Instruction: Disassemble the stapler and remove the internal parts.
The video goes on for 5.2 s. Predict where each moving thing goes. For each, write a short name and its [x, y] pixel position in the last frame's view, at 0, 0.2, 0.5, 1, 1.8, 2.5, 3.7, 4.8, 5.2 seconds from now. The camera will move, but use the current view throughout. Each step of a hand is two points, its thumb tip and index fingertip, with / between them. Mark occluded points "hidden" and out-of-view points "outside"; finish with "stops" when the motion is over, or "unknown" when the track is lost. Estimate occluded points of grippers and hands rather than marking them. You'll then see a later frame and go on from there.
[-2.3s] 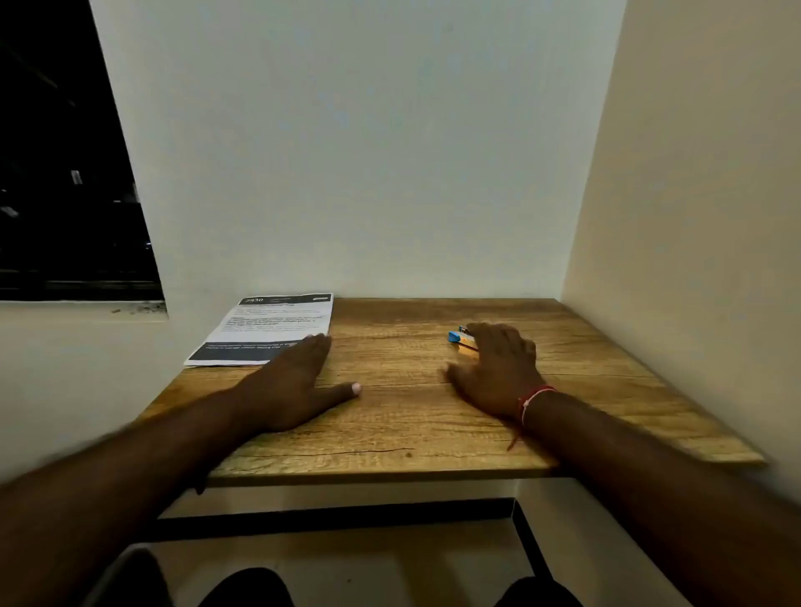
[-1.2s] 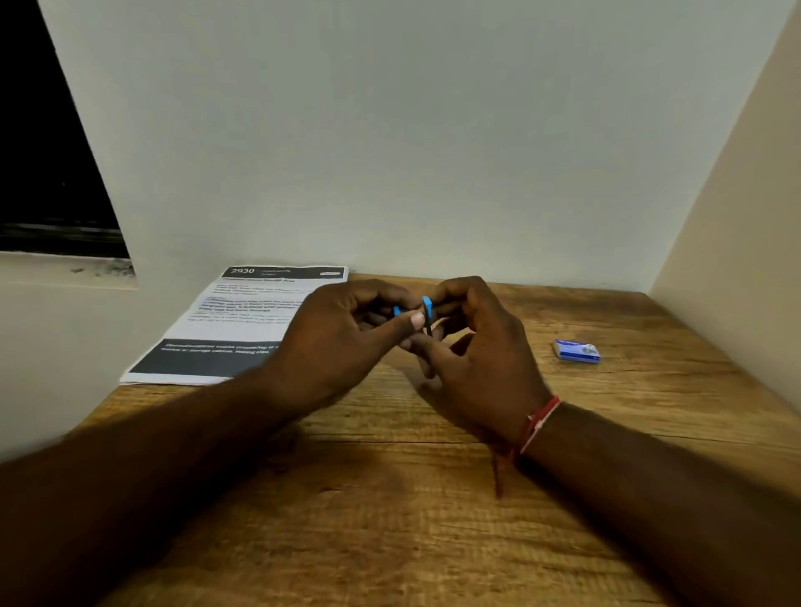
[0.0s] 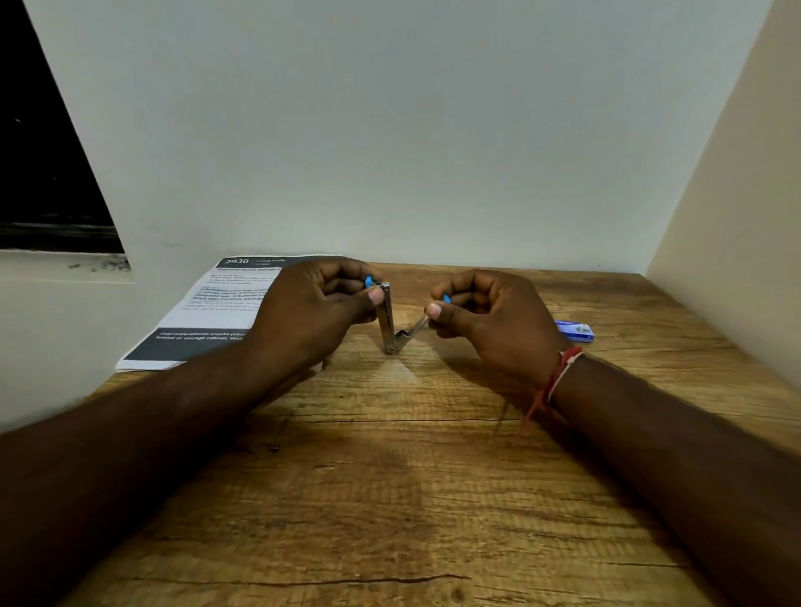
small blue and metal stapler: [394, 330] [390, 328] [392, 331] [407, 339] [409, 343] [407, 346] [431, 336] [418, 347] [418, 346]
left hand: [378, 296]/[377, 283] [374, 292]/[373, 279] [376, 293]/[374, 278] [401, 312]/[394, 286] [416, 310]/[399, 297] [414, 305]/[403, 300] [377, 346]/[368, 337] [415, 349]/[429, 313] [414, 349]/[419, 325]
right hand: [434, 311]/[439, 300] [434, 328]/[443, 315] [432, 349]/[446, 336] [409, 312]/[411, 291] [421, 306]/[419, 307] [417, 307]/[417, 307] [465, 292]/[458, 289] [445, 308]/[435, 308] [445, 308]/[434, 307]

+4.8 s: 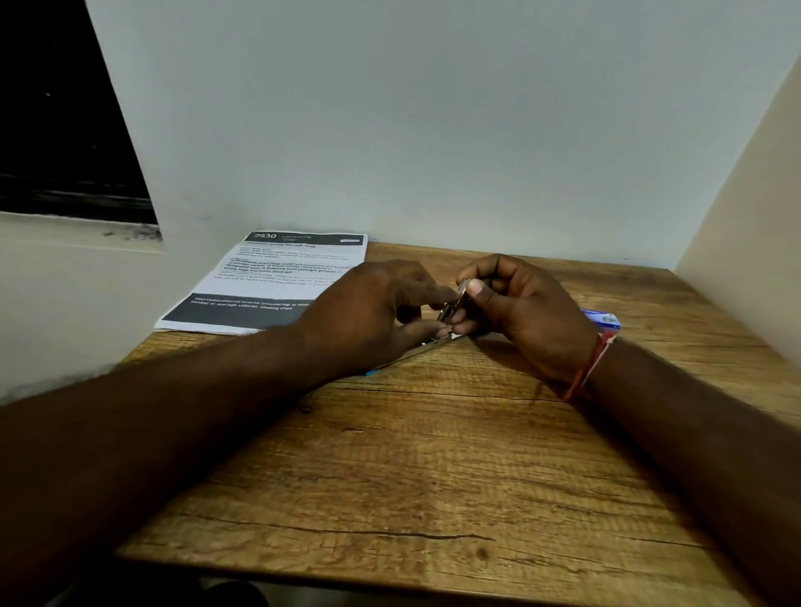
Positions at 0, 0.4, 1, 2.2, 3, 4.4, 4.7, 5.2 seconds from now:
left hand: [442, 326]/[457, 291] [440, 326]/[447, 303] [438, 327]/[428, 304] [423, 332]/[426, 306] [428, 334]/[435, 306] [433, 336]/[437, 305] stops
right hand: [473, 288]/[462, 288] [473, 288]/[461, 287] [471, 289]/[462, 286] [479, 292]/[474, 299] [461, 309]/[451, 310] [438, 317]/[443, 322] [439, 319]/[453, 307] [431, 320]/[460, 292]

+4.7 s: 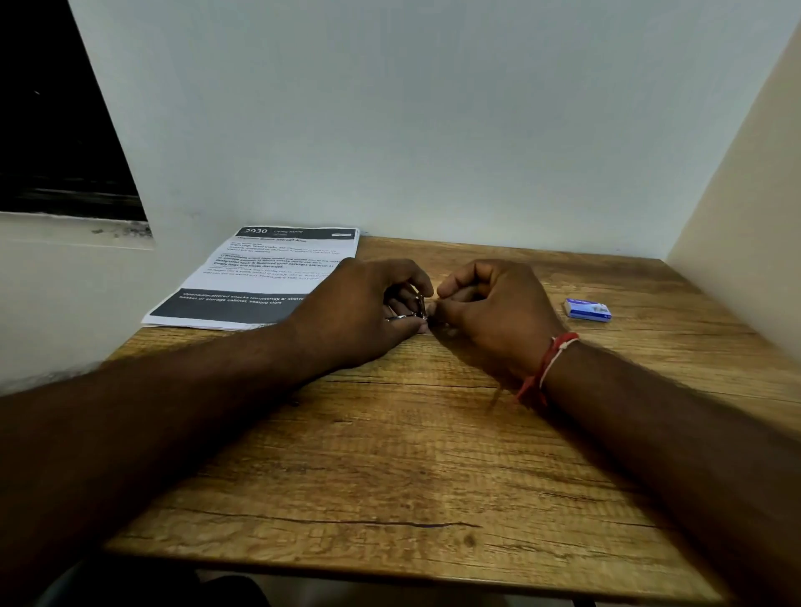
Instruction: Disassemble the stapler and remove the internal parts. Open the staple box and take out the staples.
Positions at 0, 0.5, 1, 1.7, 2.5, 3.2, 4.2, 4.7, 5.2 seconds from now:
small blue staple box: [588, 309] [588, 309] [588, 309] [588, 309] [588, 309] [574, 307] [463, 304] [451, 294] [434, 297]
left hand: [424, 327]/[427, 297] [424, 328]/[430, 296] [421, 323]/[430, 298] [417, 324]/[427, 279] [392, 317]/[410, 283] [397, 303]/[408, 258] [432, 302]/[425, 294] [417, 300]/[415, 286] [432, 317]/[432, 281]
right hand: [430, 310]/[443, 298] [421, 312]/[451, 283] [441, 300]/[437, 272] [450, 347]/[440, 335] [526, 273]/[527, 271] [572, 319]/[571, 302] [448, 319]/[455, 297] [459, 316]/[456, 278] [466, 317]/[461, 285]

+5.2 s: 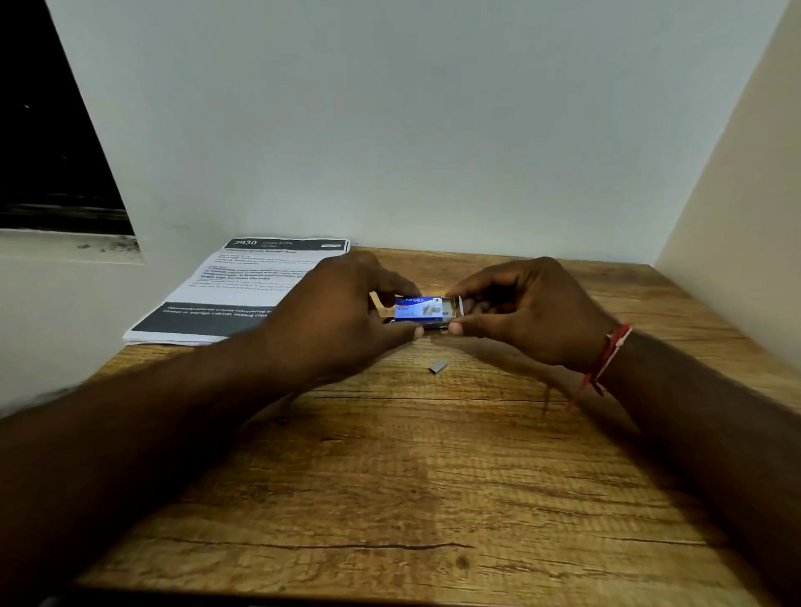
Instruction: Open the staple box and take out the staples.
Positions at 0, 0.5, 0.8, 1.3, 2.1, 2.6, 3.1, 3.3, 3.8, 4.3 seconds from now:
small blue staple box: [422, 310] [412, 336] [410, 343] stops
silver staple strip: hidden hidden hidden hidden hidden [448, 348] [446, 345] [446, 344] [445, 314] [429, 301]
left hand: [422, 329]/[421, 293] [404, 347]/[407, 319] [401, 350]/[402, 324] [402, 355]/[407, 326] [402, 355]/[407, 327] [403, 355]/[406, 327] [403, 356]/[406, 328] [403, 356]/[406, 328] [404, 358]/[407, 329] [412, 294]/[411, 299]
right hand: [456, 328]/[450, 296] [453, 351]/[452, 327] [456, 354]/[454, 331] [446, 336]/[444, 334] [456, 345]/[437, 339] [460, 345]/[439, 339] [457, 342]/[439, 338] [456, 342]/[441, 336] [455, 317]/[444, 313] [444, 303]/[432, 293]

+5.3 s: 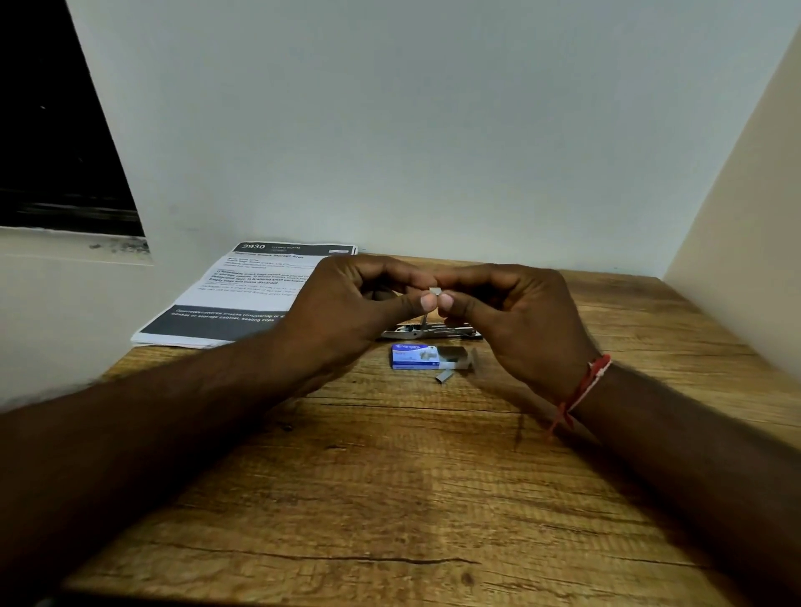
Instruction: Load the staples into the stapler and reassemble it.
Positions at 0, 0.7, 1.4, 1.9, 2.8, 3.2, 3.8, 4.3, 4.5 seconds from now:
silver staple strip: [436, 292] [442, 318] [437, 326] hidden hidden hidden hidden hidden hidden
left hand: [432, 303]/[425, 287] [412, 316]/[416, 286] [417, 323]/[437, 296] [417, 315]/[435, 296] stops
right hand: [448, 302]/[444, 282] [450, 313]/[448, 315] [450, 321]/[445, 322] [454, 320]/[442, 312] [448, 328]/[432, 321] [451, 327]/[429, 321] [471, 326]/[454, 321] [476, 326]/[454, 319] [479, 325]/[456, 320]

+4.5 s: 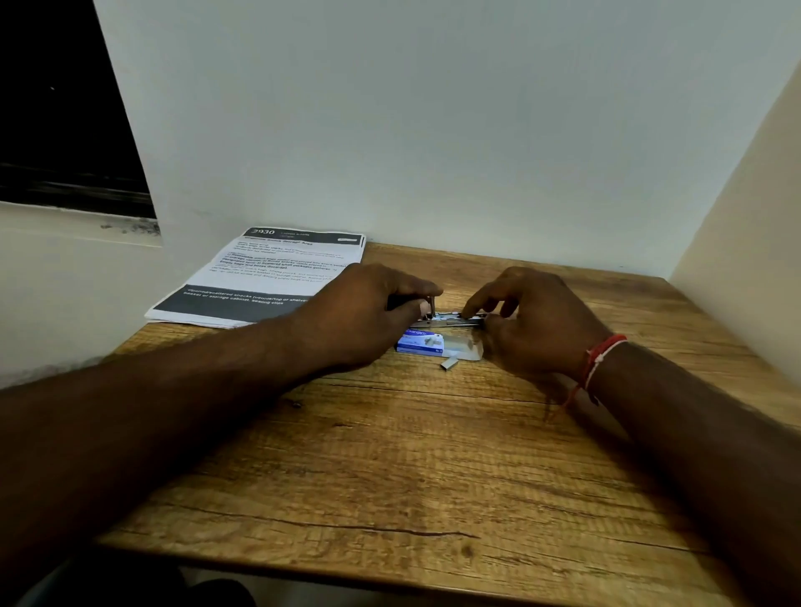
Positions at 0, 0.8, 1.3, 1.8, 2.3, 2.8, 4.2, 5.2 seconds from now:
small blue and metal stapler: [437, 319] [440, 319] [442, 319] [459, 322] [460, 321] [445, 318] [434, 318] [434, 318]
short silver staple strip: [449, 363] [449, 363] [449, 363] [449, 363] [449, 363] [449, 363] [464, 323] [461, 334]
left hand: [426, 298]/[440, 283] [428, 299]/[440, 283] [430, 300]/[445, 281] [456, 324]/[472, 308] [457, 326]/[470, 310] [443, 314]/[441, 299] [431, 350]/[424, 333] [432, 351]/[423, 335]
right hand: [485, 315]/[462, 309] [487, 312]/[473, 310] [476, 319]/[469, 314] [471, 319]/[469, 318] [470, 319]/[465, 315] [470, 316]/[468, 293] [471, 324]/[468, 320] [468, 333]/[461, 324]

